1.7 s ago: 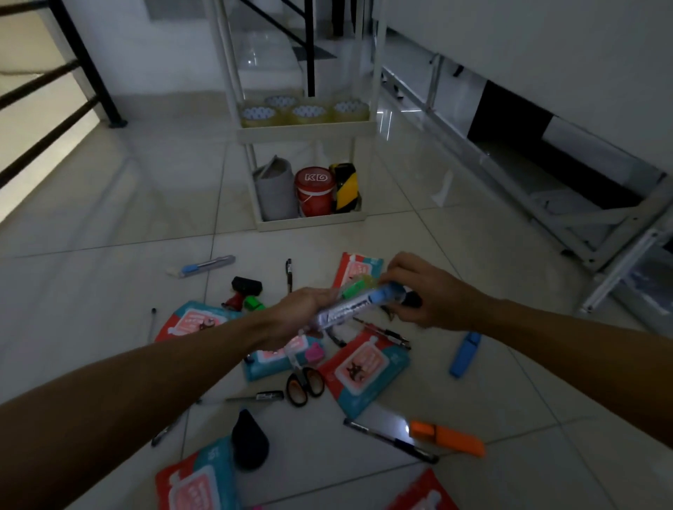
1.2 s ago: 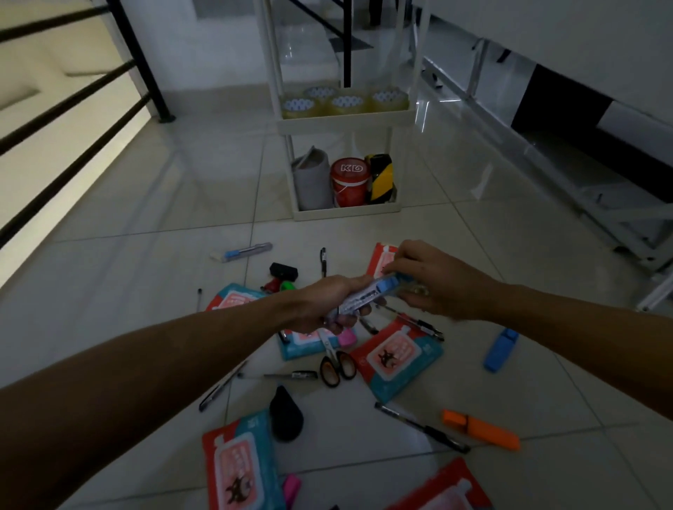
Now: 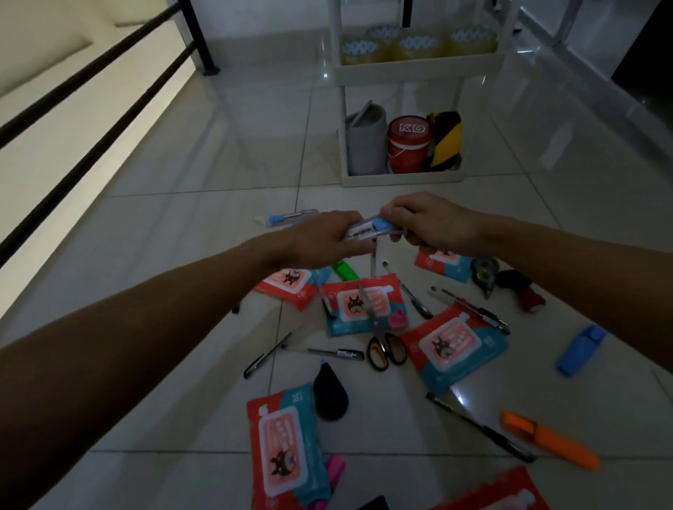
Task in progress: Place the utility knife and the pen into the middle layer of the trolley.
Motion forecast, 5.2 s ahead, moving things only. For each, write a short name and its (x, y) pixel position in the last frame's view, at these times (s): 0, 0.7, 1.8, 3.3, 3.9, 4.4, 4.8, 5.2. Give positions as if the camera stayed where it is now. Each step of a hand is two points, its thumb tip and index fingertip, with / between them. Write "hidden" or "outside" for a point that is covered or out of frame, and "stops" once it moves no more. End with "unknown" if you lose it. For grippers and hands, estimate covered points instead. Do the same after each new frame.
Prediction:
green utility knife: hidden (267, 263) hidden hidden (411, 247) hidden hidden hidden
blue utility knife: (368, 228) (259, 270) (323, 263) (373, 244) (393, 237) (389, 220) (404, 92) outside
blue utility knife: (289, 218) (282, 217) (367, 181) (389, 246) (408, 236) (396, 222) (406, 91) outside
left hand: (374, 244)/(365, 243) (247, 251)/(265, 282) (314, 237)/(330, 276) (389, 197)/(403, 254) (393, 273)/(393, 271) (394, 240)/(394, 241) outside/(407, 34) outside
right hand: (383, 206)/(383, 228) (305, 215)/(299, 205) (348, 138)/(331, 154) (397, 187)/(397, 212) (415, 264)/(379, 211) (406, 241)/(384, 206) (442, 96)/(430, 69) outside

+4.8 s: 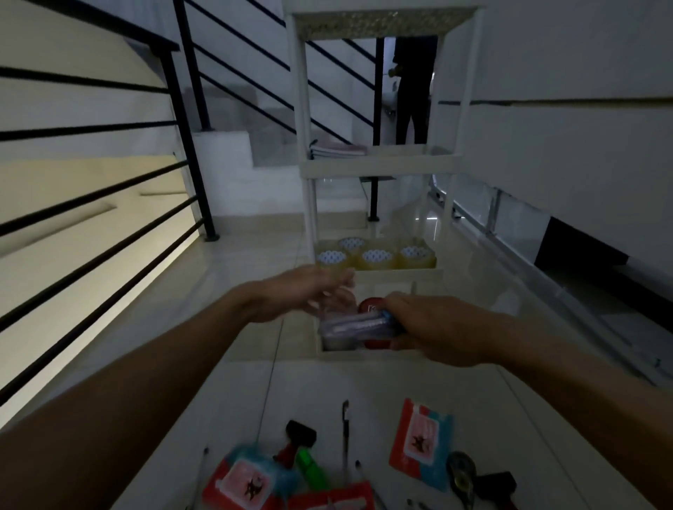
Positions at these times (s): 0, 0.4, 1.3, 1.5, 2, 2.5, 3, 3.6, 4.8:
blue utility knife: (360, 325) (393, 141) (351, 156) (350, 156) (358, 152) stops
blue utility knife: (360, 331) (389, 146) (353, 160) (352, 160) (366, 156) stops
orange and black scissors: outside outside outside outside outside outside outside outside (419, 220)
left hand: (355, 273)/(359, 290) (334, 191)/(321, 146) (333, 201)/(316, 145) (333, 201)/(316, 145) (334, 207)/(317, 148) (335, 193)/(322, 145) (313, 289)/(310, 281) outside/(293, 504) (342, 159)/(344, 147)
right hand: (387, 343)/(377, 319) (404, 165)/(402, 148) (374, 157)/(363, 162) (365, 155)/(357, 159) (389, 140)/(369, 141) (394, 142)/(382, 139) (393, 248)/(384, 249) outside (437, 146)/(436, 163)

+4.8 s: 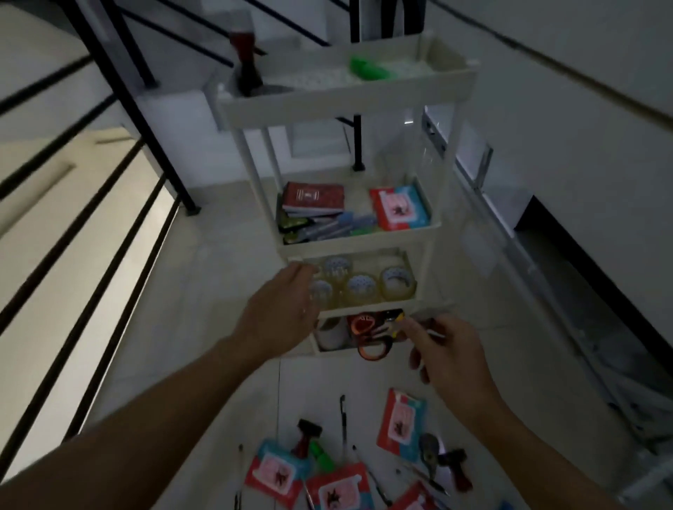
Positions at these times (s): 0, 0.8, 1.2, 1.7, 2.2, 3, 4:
blue utility knife: (328, 227) (350, 222) (350, 220) (345, 229) (336, 231) stops
blue utility knife: (339, 229) (357, 226) (356, 226) (348, 233) (339, 233) stops
orange and black scissors: (393, 330) (406, 223) (404, 217) (396, 210) (342, 207) (314, 221) (310, 225)
left hand: (317, 298)/(318, 270) (344, 234)/(338, 223) (344, 231)/(338, 224) (336, 238)/(342, 220) (309, 261)/(303, 232) (312, 281)/(291, 230) (306, 435)/(312, 439)
right hand: (405, 318)/(404, 336) (436, 223)/(422, 238) (434, 214)/(419, 228) (426, 204)/(411, 215) (353, 193)/(351, 203) (357, 186)/(350, 205) (444, 445)/(442, 453)

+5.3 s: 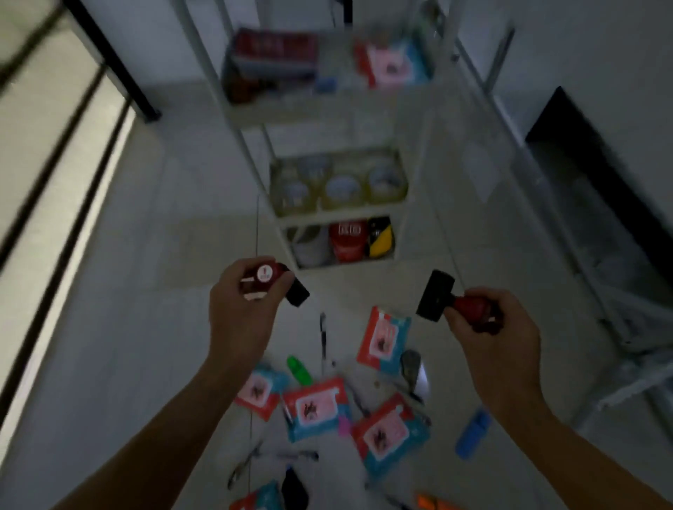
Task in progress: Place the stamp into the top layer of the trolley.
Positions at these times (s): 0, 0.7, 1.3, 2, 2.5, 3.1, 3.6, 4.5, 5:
red-handled stamp: (280, 282) outside outside outside stops
red-handled stamp: (457, 303) hidden outside outside outside stops
red-handled stamp: hidden hidden hidden hidden hidden hidden outside outside (465, 315)

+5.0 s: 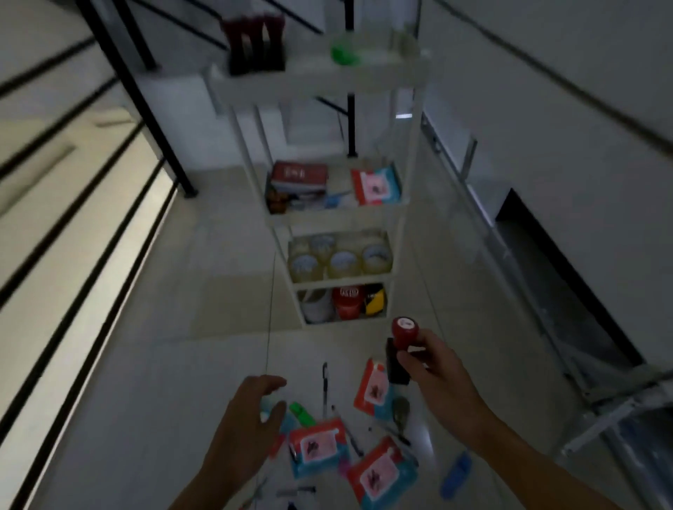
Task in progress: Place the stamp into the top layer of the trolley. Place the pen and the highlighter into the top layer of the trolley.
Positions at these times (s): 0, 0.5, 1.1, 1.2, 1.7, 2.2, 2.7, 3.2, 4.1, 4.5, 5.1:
red-handled stamp: (401, 348) (369, 68) (298, 32) (294, 43) (292, 43) (291, 41) (291, 40) (291, 40) hidden hidden hidden
black-capped pen: (253, 493) (253, 493) (253, 493) (253, 493) (253, 493) (253, 493) (253, 493) (253, 493) (253, 493) (253, 493) (230, 488)
left hand: (280, 404)/(287, 385) (258, 144)/(262, 127) (233, 75)/(233, 75) (232, 76)/(232, 76) (236, 76)/(235, 70) (236, 77)/(237, 76) (241, 80)/(247, 75) (301, 308)/(304, 299) (262, 477)/(259, 470) (253, 504)/(245, 486) (230, 486)/(227, 477)
right hand: (401, 352)/(396, 342) (373, 88)/(363, 71) (303, 38)/(307, 29) (303, 47)/(303, 42) (301, 59)/(312, 49) (300, 62)/(303, 62) (337, 74)/(332, 58) (430, 322)/(427, 311) (402, 495)/(385, 461) (354, 491)/(344, 469) (310, 487)/(307, 481)

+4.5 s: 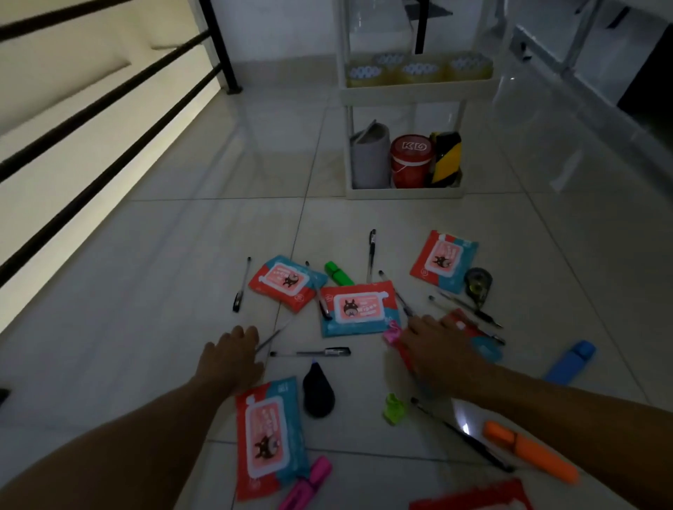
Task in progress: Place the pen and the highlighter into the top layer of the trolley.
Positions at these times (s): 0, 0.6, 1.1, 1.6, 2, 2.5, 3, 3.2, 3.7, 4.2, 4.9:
black-capped pen: (267, 340) (235, 312) (272, 315) (272, 335) (251, 341) (242, 329) (300, 330) (307, 333) (292, 333) (301, 330) (308, 329)
black-capped pen: (311, 352) (313, 353) (309, 339) (281, 330) (259, 340) (250, 328) (308, 330) (314, 334) (298, 335) (309, 331) (314, 332)
black-capped pen: (319, 291) (319, 291) (319, 291) (319, 291) (312, 291) (324, 304) (308, 331) (316, 332) (296, 336) (309, 334) (310, 333)
black-capped pen: (400, 298) (400, 298) (400, 298) (400, 298) (400, 298) (400, 298) (400, 298) (400, 298) (394, 285) (322, 343) (307, 334)
left hand: (264, 360)/(256, 339) (235, 317)/(233, 304) (285, 276)/(300, 278) (289, 330)/(301, 305) (266, 323)/(277, 315) (253, 311)/(266, 307) (328, 321)/(331, 319) (331, 327)/(337, 322) (312, 316)/(316, 312) (306, 281)/(335, 314) (320, 291)/(333, 309)
right hand: (410, 359)/(396, 333) (344, 351)/(340, 343) (318, 293)/(318, 305) (302, 289)/(298, 300) (315, 315)/(324, 314) (338, 302)/(336, 303) (336, 304)/(329, 300) (350, 292)/(346, 295) (393, 301)/(404, 308) (345, 316)/(339, 314) (368, 268)/(371, 264)

